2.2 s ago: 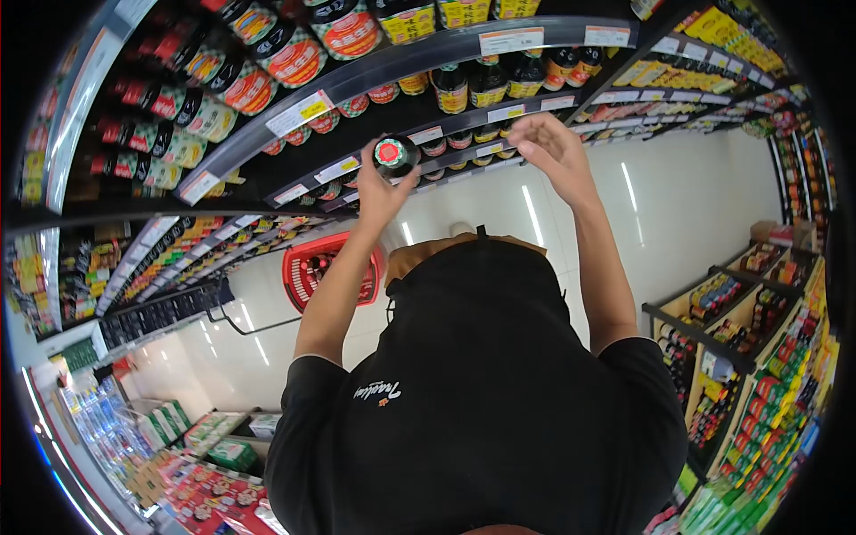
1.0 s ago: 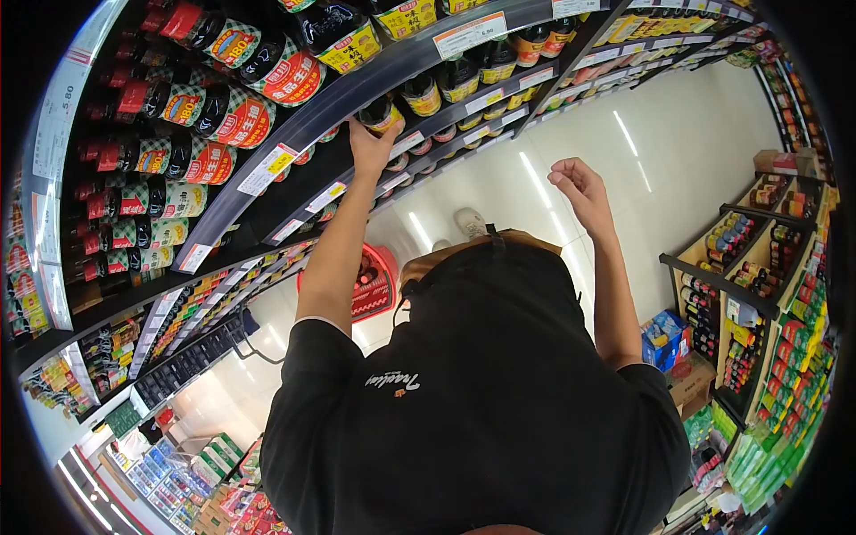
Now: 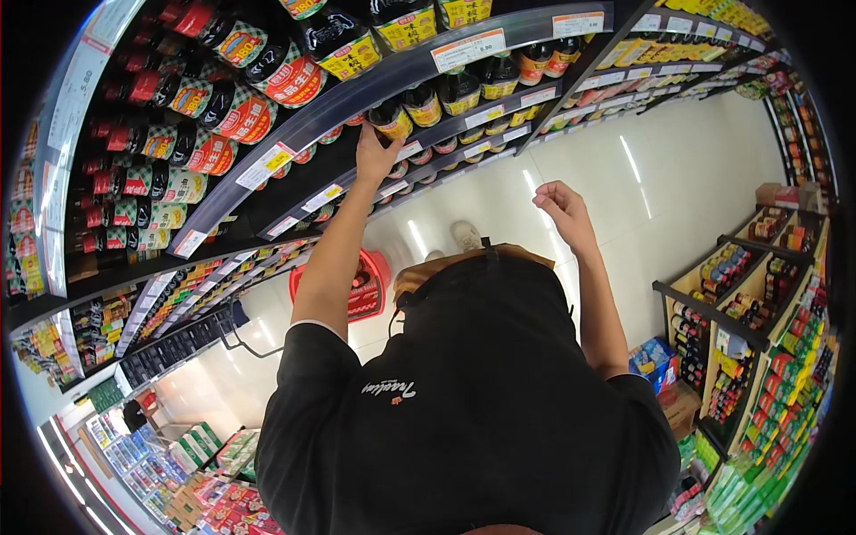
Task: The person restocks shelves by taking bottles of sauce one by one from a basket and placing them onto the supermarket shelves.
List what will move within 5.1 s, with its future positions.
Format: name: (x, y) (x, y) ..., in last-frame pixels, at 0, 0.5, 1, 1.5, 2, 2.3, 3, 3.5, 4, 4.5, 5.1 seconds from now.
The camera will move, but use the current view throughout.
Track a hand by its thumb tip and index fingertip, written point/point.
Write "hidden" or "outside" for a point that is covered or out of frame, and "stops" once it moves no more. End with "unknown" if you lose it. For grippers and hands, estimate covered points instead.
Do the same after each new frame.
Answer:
dark sauce bottle with yellow label and gold neck: hidden hidden (360, 280) (360, 280) (360, 280) (360, 280) (359, 284) (298, 351) (249, 434) (252, 462) (302, 466)
left hand: (402, 139)/(377, 116) (333, 211)/(315, 196) outside outside (333, 403)/(339, 401) (391, 409)/(392, 409) (371, 381)/(376, 380) (301, 383)/(314, 374) (248, 440)/(252, 427) (281, 462)/(254, 458) (328, 476)/(314, 452)
right hand: (539, 197)/(539, 197) (469, 216)/(471, 214) (393, 324)/(395, 317) (389, 390)/(390, 376) (349, 330)/(353, 324) (348, 290)/(351, 282) (360, 282)/(363, 274) (299, 343)/(301, 337) (248, 436)/(231, 427) (213, 460)/(222, 455) (274, 471)/(281, 464)

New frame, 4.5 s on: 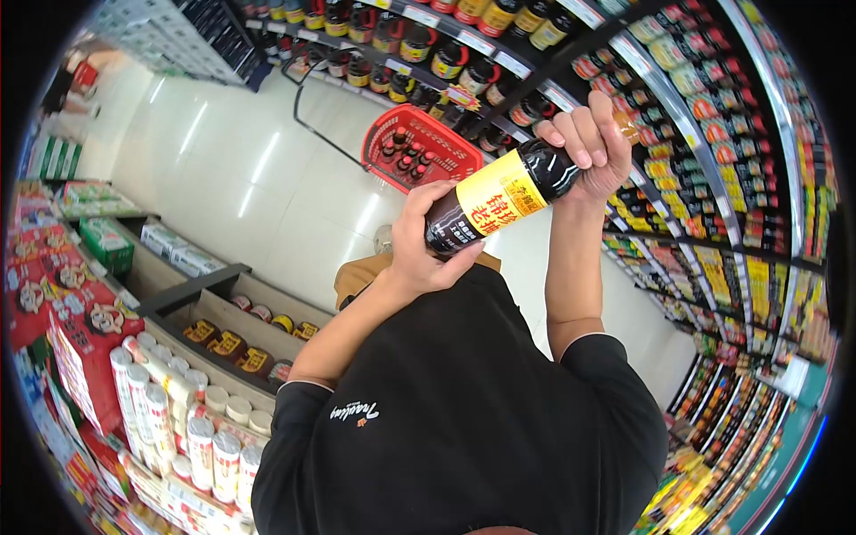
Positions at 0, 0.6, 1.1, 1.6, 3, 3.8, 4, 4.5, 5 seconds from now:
dark sauce bottle with yellow label and gold neck: (515, 190) (593, 264) (648, 339) (644, 300) (530, 150) (532, 38) (531, 26) stops
left hand: (479, 241)/(448, 185) (580, 310)/(577, 269) (637, 364)/(634, 340) (637, 333)/(632, 305) (525, 148)/(520, 146) (445, 111)/(425, 86) (424, 142)/(405, 121) (424, 128)/(410, 110) (437, 127)/(425, 110)
right hand: (618, 126)/(611, 141) (658, 249)/(656, 249) (692, 331)/(690, 334) (695, 302)/(686, 280) (589, 117)/(573, 108) (541, 18)/(551, 21) (534, 10)/(547, 12) (536, 4)/(541, 8) (534, 2)/(539, 7)

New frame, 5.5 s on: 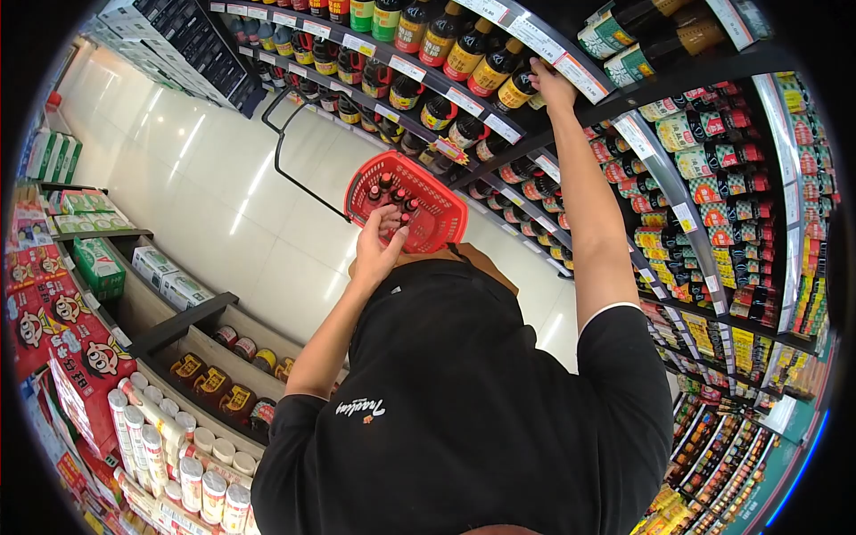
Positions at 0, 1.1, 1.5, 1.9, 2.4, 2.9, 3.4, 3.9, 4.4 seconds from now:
left hand: (405, 230)/(395, 210) (412, 234)/(402, 215) (410, 239)/(400, 221) (399, 253)/(389, 234) (418, 255)/(408, 235) (435, 268)/(425, 255) (383, 295)/(378, 285) (367, 307)/(364, 302) (368, 309)/(363, 307)
right hand: (530, 59)/(535, 63) (533, 61)/(539, 66) (531, 66)/(536, 70) (532, 63)/(536, 67) (531, 64)/(534, 68) (491, 179)/(485, 175) (432, 244)/(434, 240) (401, 218)/(411, 214) (409, 230)/(414, 225)

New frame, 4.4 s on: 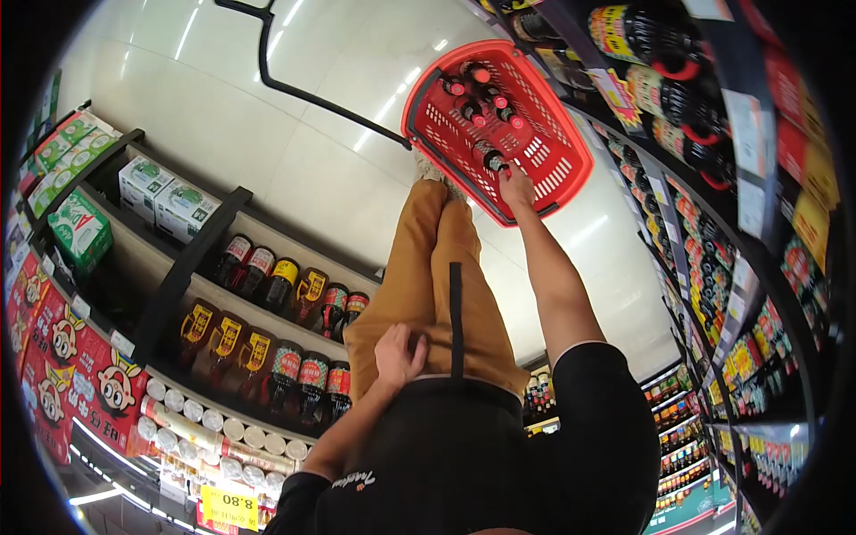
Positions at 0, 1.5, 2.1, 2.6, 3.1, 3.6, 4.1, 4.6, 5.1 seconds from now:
red-capped soy sauce bottle with green checkered and red label: (492, 159) outside (677, 484) (683, 471) (686, 471) (673, 459) (647, 477) (586, 495) (574, 508)
left hand: (423, 338)/(417, 334) outside (659, 496)/(678, 462) (666, 488)/(676, 458) (670, 488)/(678, 462) (663, 477)/(666, 445) (645, 489)/(638, 470) (569, 512)/(570, 490) (544, 522)/(557, 496)
right hand: (501, 172)/(509, 161) outside (715, 494)/(710, 492) (723, 472)/(717, 472) (729, 468)/(722, 469) (715, 459)/(712, 455) (683, 479)/(678, 478) (636, 500)/(633, 496) (629, 522)/(628, 516)

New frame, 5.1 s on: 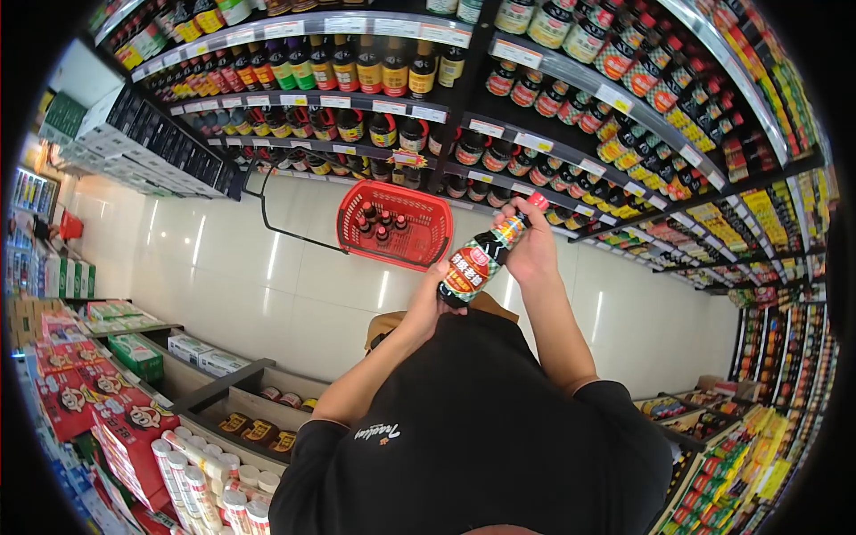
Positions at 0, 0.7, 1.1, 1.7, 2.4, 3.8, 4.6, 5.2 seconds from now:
red-capped soy sauce bottle with green checkered and red label: (483, 258) (518, 252) (491, 280) (453, 291) (472, 283) (531, 244) (578, 221) (548, 214)
left hand: (439, 260)/(465, 269) (487, 264)/(501, 268) (487, 300)/(488, 297) (453, 302)/(449, 298) (470, 286)/(467, 290) (536, 268)/(523, 256) (582, 246)/(567, 227) (552, 242)/(534, 225)
right hand: (521, 201)/(517, 204) (542, 204)/(534, 206) (495, 247)/(492, 249) (449, 270)/(447, 275) (472, 263)/(468, 257) (525, 208)/(528, 211) (585, 198)/(574, 196) (556, 196)/(543, 198)

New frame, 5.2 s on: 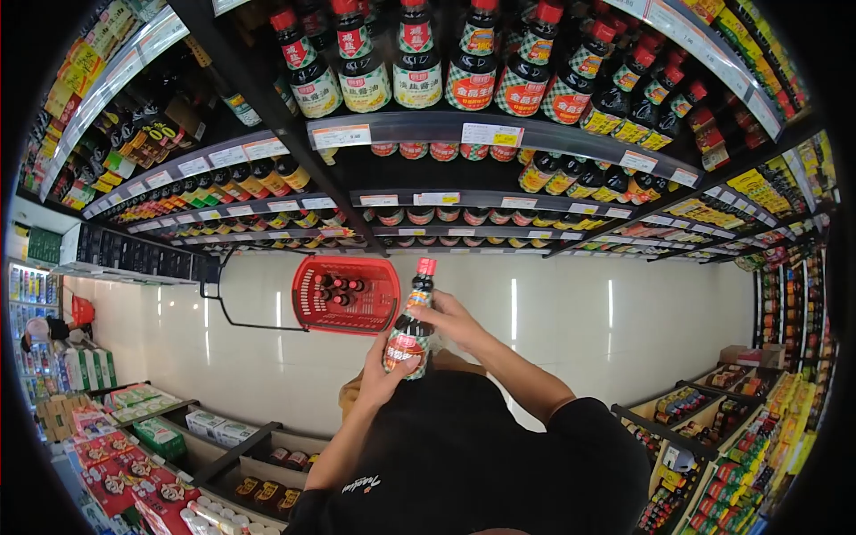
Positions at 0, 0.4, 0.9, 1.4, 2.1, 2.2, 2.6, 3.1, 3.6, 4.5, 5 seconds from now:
red-capped soy sauce bottle with green checkered and red label: (412, 326) (355, 320) (343, 325) (333, 297) (349, 281) (351, 282) (364, 301) (365, 320) (362, 322) (357, 326) (370, 332)
left hand: (416, 360)/(405, 335) (355, 351)/(351, 325) (331, 353)/(338, 331) (285, 297)/(334, 295) (284, 295)/(350, 279) (285, 298)/(351, 280) (299, 313)/(359, 294) (319, 323)/(358, 316) (344, 344)/(354, 327) (339, 347)/(350, 334) (350, 348)/(362, 339)
right hand: (412, 309)/(407, 306) (347, 296)/(348, 295) (344, 297)/(345, 295) (338, 260)/(337, 262) (363, 232)/(356, 238) (367, 234)/(357, 240) (384, 255)/(372, 258) (385, 276)/(373, 284) (379, 282)/(369, 289) (368, 286)/(363, 294) (388, 294)/(380, 301)

